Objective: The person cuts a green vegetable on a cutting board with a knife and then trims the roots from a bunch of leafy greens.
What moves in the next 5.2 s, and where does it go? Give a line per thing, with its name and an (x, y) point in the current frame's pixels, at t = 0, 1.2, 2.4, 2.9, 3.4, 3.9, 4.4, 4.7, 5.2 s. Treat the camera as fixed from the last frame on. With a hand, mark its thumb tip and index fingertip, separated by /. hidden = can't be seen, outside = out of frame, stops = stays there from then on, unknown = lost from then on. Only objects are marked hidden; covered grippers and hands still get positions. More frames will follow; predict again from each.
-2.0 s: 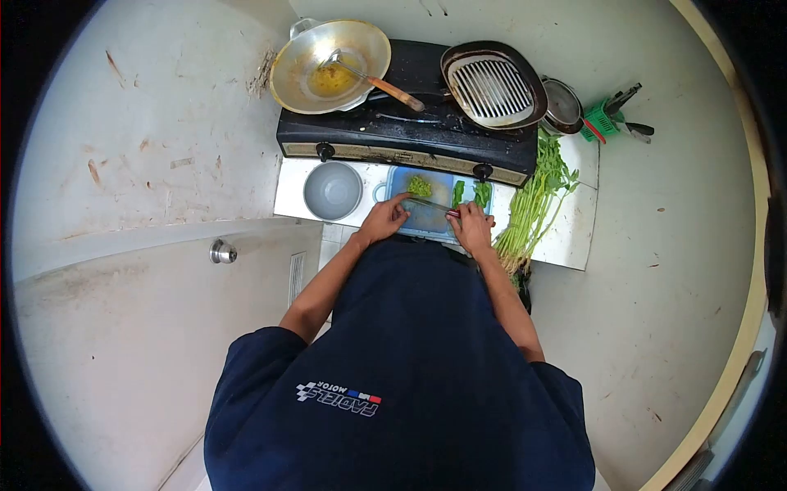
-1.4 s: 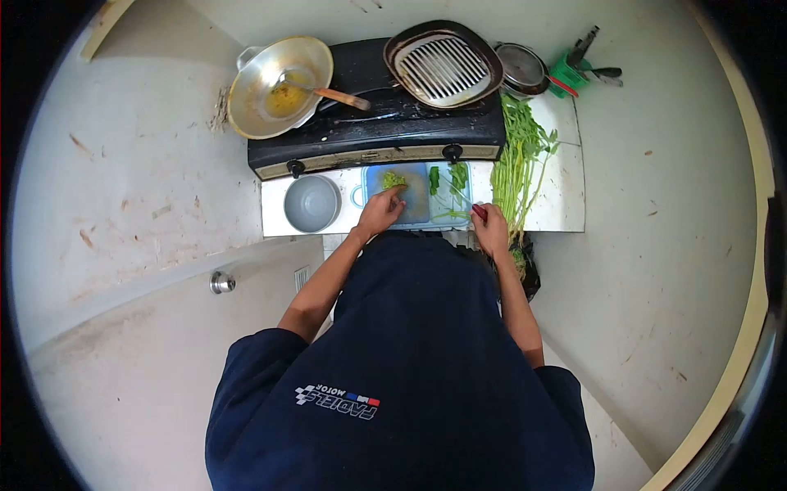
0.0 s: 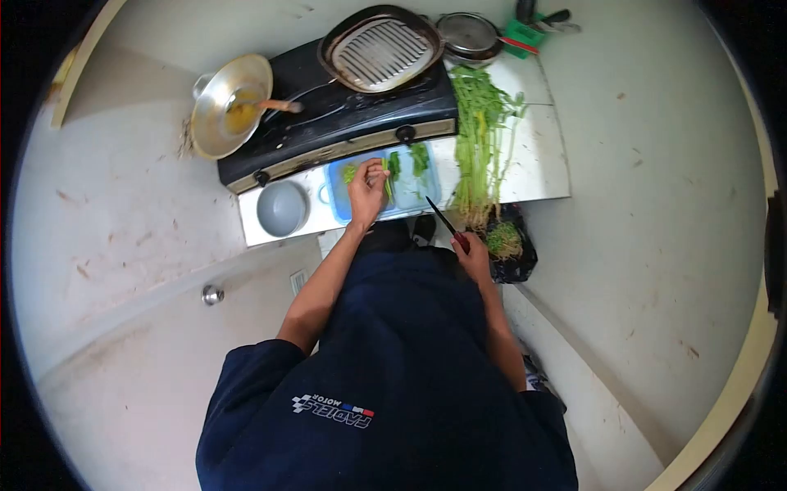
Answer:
small knife with red handle: (450, 227) (352, 193) (375, 170) (387, 174) (378, 162) (374, 159) (378, 163) (382, 182) (382, 165)
short green vegetable stems: (387, 179) (292, 188) (313, 192) (328, 198) (330, 192) (332, 192) (330, 190) (329, 187) (323, 189)
left hand: (386, 174)/(381, 162) (290, 195)/(292, 189) (312, 199)/(315, 195) (327, 205)/(329, 201) (330, 199)/(332, 196) (332, 199)/(334, 196) (330, 197)/(332, 194) (330, 193)/(332, 190) (325, 194)/(327, 191)
right hand: (453, 239)/(459, 237) (359, 201)/(367, 195) (391, 181)/(390, 168) (399, 184)/(398, 174) (392, 169)/(390, 160) (390, 165)/(387, 157) (400, 168)/(394, 160) (403, 182)/(395, 174) (402, 168)/(394, 160)

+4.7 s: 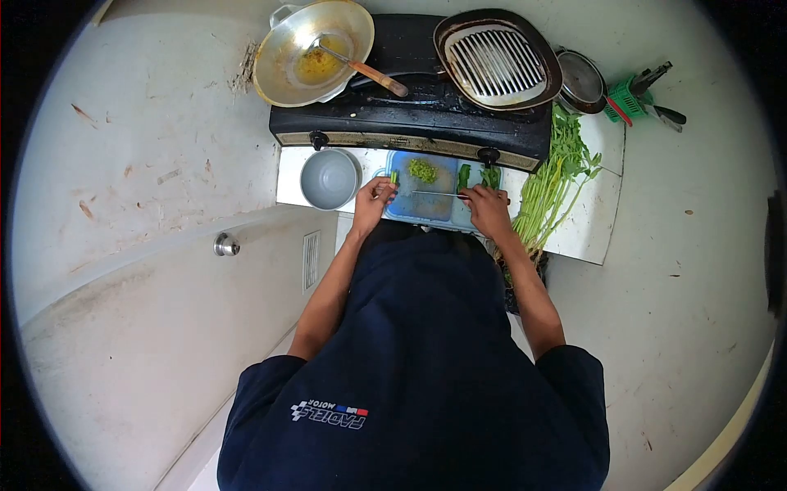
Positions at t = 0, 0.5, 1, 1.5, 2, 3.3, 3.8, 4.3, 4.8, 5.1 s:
small knife with red handle: (449, 194) (454, 177) (440, 183) (441, 191) (446, 205) (439, 212) (428, 202) (425, 205) stops
short green vegetable stems: (393, 179) (386, 178) (384, 183) (403, 191) stops
left hand: (393, 186)/(395, 183) (387, 185)/(388, 181) (385, 190)/(385, 185) (399, 197)/(397, 189) (405, 202)/(405, 195) stops
right hand: (470, 203)/(464, 192) (473, 188)/(468, 176) (458, 193)/(453, 182) (460, 205)/(458, 194) (458, 221)/(460, 210) (445, 223)/(443, 213) (439, 216)/(440, 209) (431, 220)/(444, 219) stops

